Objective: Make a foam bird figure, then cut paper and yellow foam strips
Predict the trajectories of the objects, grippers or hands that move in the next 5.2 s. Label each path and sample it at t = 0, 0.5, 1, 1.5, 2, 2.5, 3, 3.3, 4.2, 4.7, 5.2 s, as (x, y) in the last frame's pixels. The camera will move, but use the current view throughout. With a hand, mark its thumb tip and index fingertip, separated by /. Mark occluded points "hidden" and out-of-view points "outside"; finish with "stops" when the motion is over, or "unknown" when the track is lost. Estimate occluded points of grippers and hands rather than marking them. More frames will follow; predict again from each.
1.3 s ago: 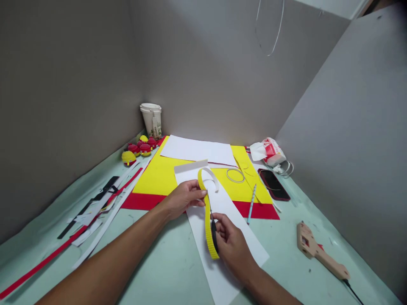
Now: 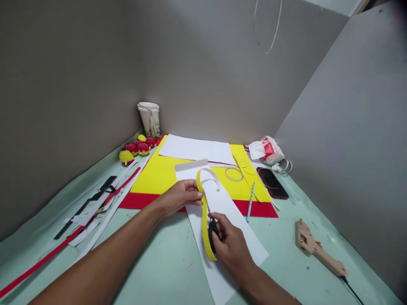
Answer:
black-handled scissors: (211, 224) (212, 223) (212, 225) (212, 225) (213, 224) (213, 224) (213, 225) (213, 225) (217, 218) (215, 221) (214, 221)
left hand: (207, 196)/(206, 192) (206, 196)/(207, 191) (208, 200)/(208, 195) (207, 200)/(209, 194) (207, 200)/(209, 194) (207, 200)/(208, 194) (207, 201)/(209, 195) (207, 201)/(209, 195) (213, 201)/(208, 201) (208, 195)/(210, 186) (207, 195)/(210, 182)
right hand: (213, 235)/(208, 219) (213, 234)/(208, 219) (211, 234)/(207, 219) (211, 234)/(207, 219) (213, 234)/(207, 219) (210, 231)/(208, 219) (213, 235)/(208, 220) (212, 233)/(207, 221) (206, 226)/(213, 212) (205, 231)/(211, 215) (204, 231)/(209, 216)

